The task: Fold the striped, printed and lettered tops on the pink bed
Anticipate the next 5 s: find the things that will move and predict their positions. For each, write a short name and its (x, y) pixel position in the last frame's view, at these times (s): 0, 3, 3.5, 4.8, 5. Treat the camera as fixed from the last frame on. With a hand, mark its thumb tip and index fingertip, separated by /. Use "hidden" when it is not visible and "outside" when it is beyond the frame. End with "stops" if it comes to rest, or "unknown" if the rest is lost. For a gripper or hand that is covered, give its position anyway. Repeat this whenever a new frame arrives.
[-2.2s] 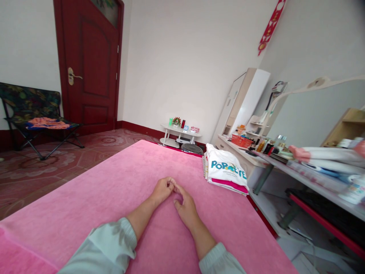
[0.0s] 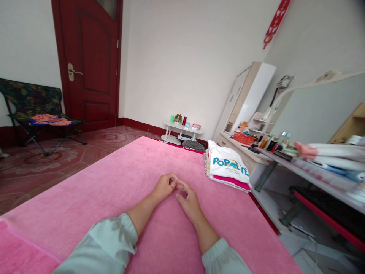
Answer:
white Popeye T-shirt: (228, 162) (178, 195) (172, 187) (177, 173) (171, 171)
left hand: (174, 183)/(177, 183) (170, 147)/(167, 147) (139, 152)/(135, 146) (154, 173)/(154, 172) (172, 152)/(172, 157)

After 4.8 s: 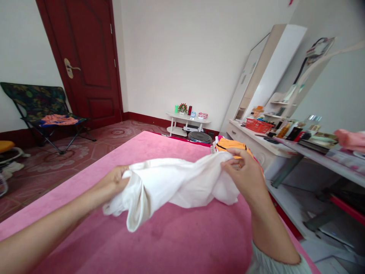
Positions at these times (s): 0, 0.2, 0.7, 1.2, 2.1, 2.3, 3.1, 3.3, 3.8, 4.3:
white Popeye T-shirt: (174, 181) (166, 181) (193, 173) (159, 161) (141, 155) (140, 149) (128, 158) stops
orange printed T-shirt: (231, 145) (231, 145) (231, 145) (231, 145) (231, 145) (231, 145) (240, 157) (240, 157) (202, 185) (200, 190)
left hand: (145, 183)/(146, 180) (163, 158)/(165, 162) unknown
right hand: (220, 162)/(225, 152) (182, 184)/(182, 171) (220, 154)/(213, 146) (232, 155)/(237, 152) (240, 177)/(240, 175) (245, 177)/(251, 173) (240, 172)/(247, 168) (244, 171)/(245, 173) (176, 205)/(172, 207) (216, 171)/(219, 175)

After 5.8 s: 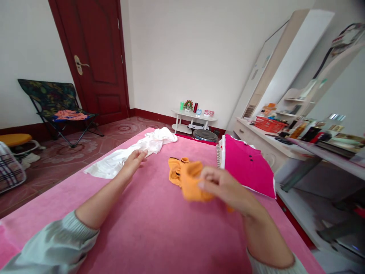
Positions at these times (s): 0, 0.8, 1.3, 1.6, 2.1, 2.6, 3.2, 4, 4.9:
orange printed T-shirt: (191, 180) (188, 189) (177, 232) (153, 197) (159, 162) (137, 150) (119, 156) stops
magenta buttoned top: (248, 165) (248, 165) (248, 165) (248, 165) (248, 165) (248, 165) (248, 165) (244, 166) (186, 174)
left hand: (150, 151)/(148, 154) (154, 154)/(151, 147) (164, 225)/(178, 211) (139, 128)/(142, 121) (171, 174)/(167, 160) (120, 152)/(123, 149) (184, 172)/(183, 164) (184, 171)/(183, 163) (181, 180)/(184, 170)
right hand: (206, 187)/(208, 187) (211, 167)/(212, 168) (202, 188)/(201, 187) (205, 168)/(202, 169) (182, 193)/(182, 186) (184, 190)/(181, 189) (197, 180)/(196, 177) (257, 159)/(257, 161) (196, 175)/(198, 170)

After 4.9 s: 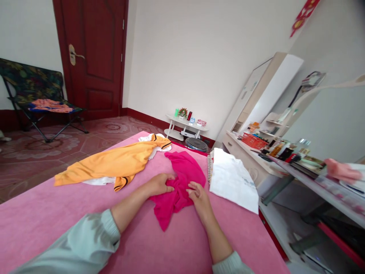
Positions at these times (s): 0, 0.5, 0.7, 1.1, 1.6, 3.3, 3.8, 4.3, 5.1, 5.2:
magenta buttoned top: (180, 185) (179, 194) (179, 176) (163, 196) (167, 198) (166, 224) (179, 188) (172, 199) (150, 143) (146, 152)
left hand: (174, 190)/(176, 180) (176, 185)/(181, 186) (157, 151)/(158, 150) (148, 150)/(145, 145) (163, 177)/(163, 175) (187, 177)/(180, 178) (139, 140)/(140, 138) (170, 187)/(169, 170) (164, 141)/(159, 131) (164, 141)/(159, 131)
right hand: (189, 186)/(190, 181) (189, 170)/(192, 176) (219, 172)/(213, 171) (190, 199)/(191, 201) (196, 182)/(195, 186) (178, 187)/(184, 170) (208, 182)/(207, 182) (163, 228)/(159, 227) (185, 190)/(182, 188) (185, 191)/(182, 189)

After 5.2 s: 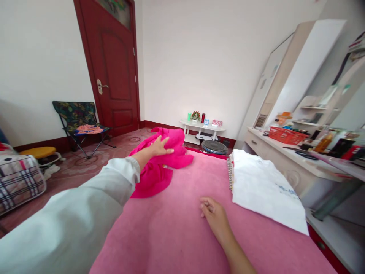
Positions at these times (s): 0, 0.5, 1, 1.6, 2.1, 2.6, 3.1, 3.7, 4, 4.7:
magenta buttoned top: (160, 161) (155, 161) (145, 163) (125, 170) stops
white top with blue lettering: (265, 189) (265, 189) (265, 189) (265, 189) (260, 187) (236, 198) (197, 216) (196, 213) (212, 207) (213, 219)
left hand: (175, 149)/(169, 139) (145, 185)/(150, 187) (109, 189)/(103, 193) (196, 190)/(199, 184) (195, 188)/(197, 185) (194, 185)/(196, 182) (181, 178)/(179, 173) (173, 166)/(174, 170) (185, 198)/(186, 189) (184, 175)/(184, 173)
right hand: (201, 203)/(199, 200) (202, 204)/(199, 202) (202, 205)/(197, 203) (203, 204)/(200, 202) (273, 181)/(278, 180) unknown

